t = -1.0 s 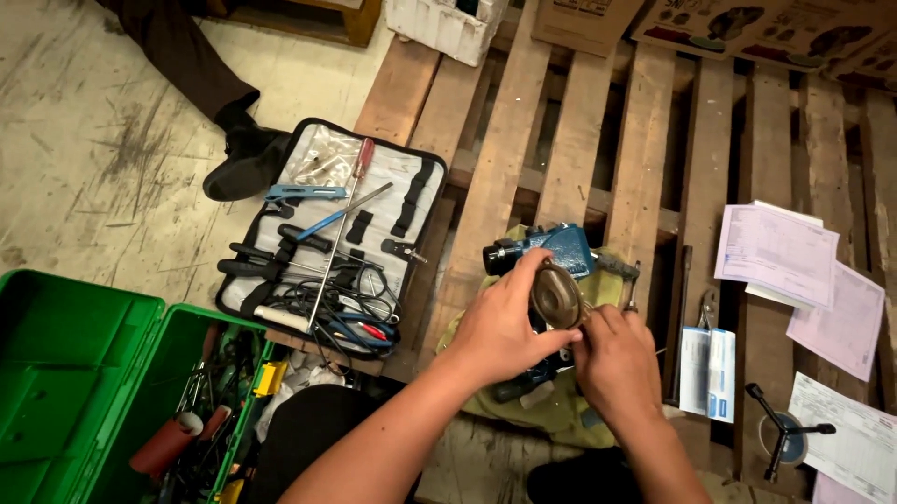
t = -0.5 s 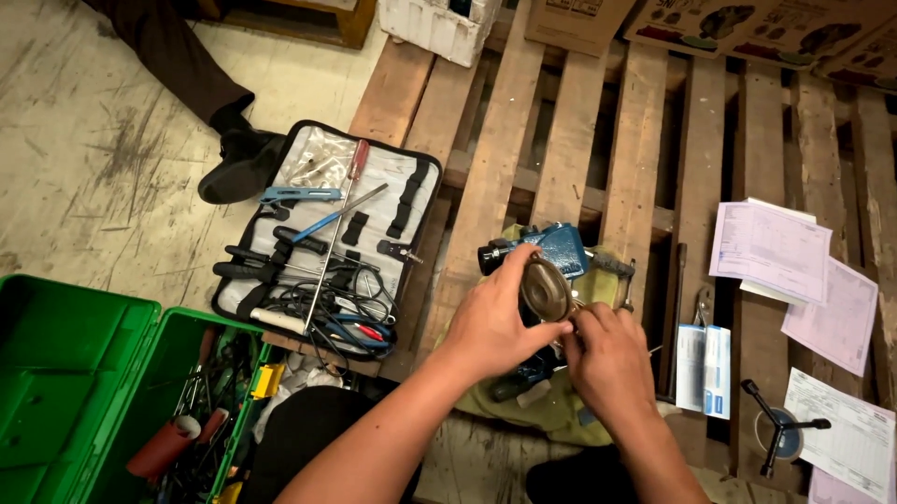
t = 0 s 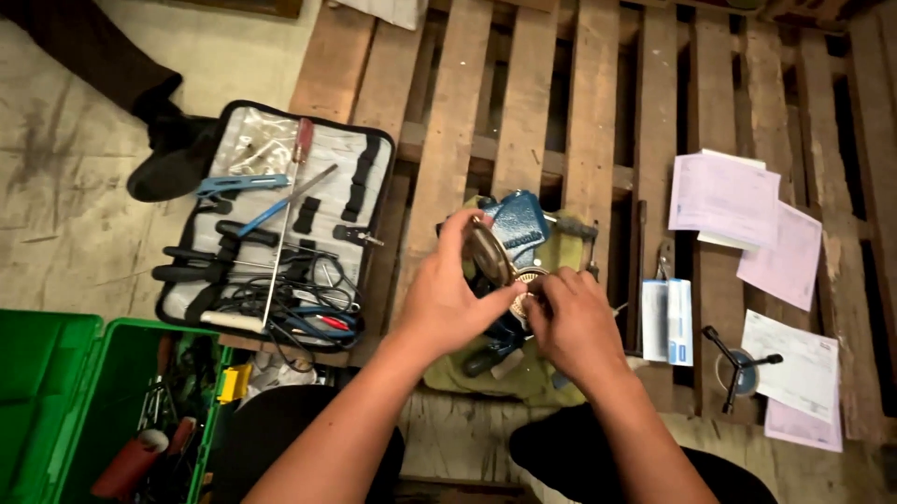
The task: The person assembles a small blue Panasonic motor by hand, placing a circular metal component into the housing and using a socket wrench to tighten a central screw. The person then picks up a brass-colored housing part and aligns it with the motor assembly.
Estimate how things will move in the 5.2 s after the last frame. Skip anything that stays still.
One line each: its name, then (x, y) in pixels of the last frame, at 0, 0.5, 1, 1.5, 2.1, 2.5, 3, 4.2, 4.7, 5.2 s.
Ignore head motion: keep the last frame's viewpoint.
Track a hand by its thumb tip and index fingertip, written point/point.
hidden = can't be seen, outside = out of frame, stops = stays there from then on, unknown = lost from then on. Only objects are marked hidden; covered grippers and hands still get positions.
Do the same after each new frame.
round brass housing cover: (489, 256) (507, 266) (549, 299) (546, 300) (535, 297) stops
left hand: (521, 294)/(480, 211) (529, 307)/(508, 224) (577, 349)/(558, 251) (514, 338)/(519, 252) (531, 336)/(518, 268) (536, 340)/(516, 268) (530, 335)/(516, 268) (528, 336)/(515, 270) (525, 339)/(515, 269) (536, 333)/(518, 267)
right hand: (523, 303)/(535, 294) (539, 286)/(551, 294) (570, 300)/(571, 282) (565, 289)/(565, 278) (558, 288)/(558, 275) (575, 286)/(564, 273) (571, 291)/(565, 275) stops

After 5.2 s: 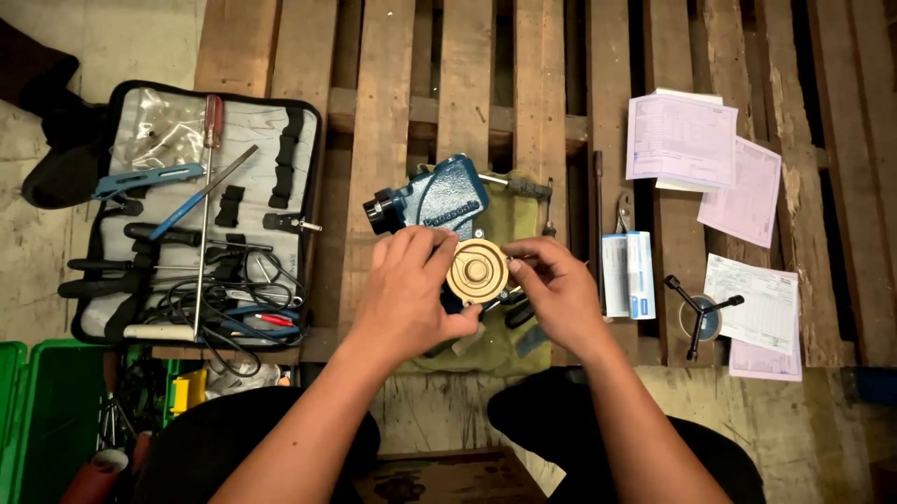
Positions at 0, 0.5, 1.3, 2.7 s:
left hand: (482, 309)/(456, 240) (474, 319)/(447, 243) (474, 316)/(449, 247) (448, 297)/(451, 239)

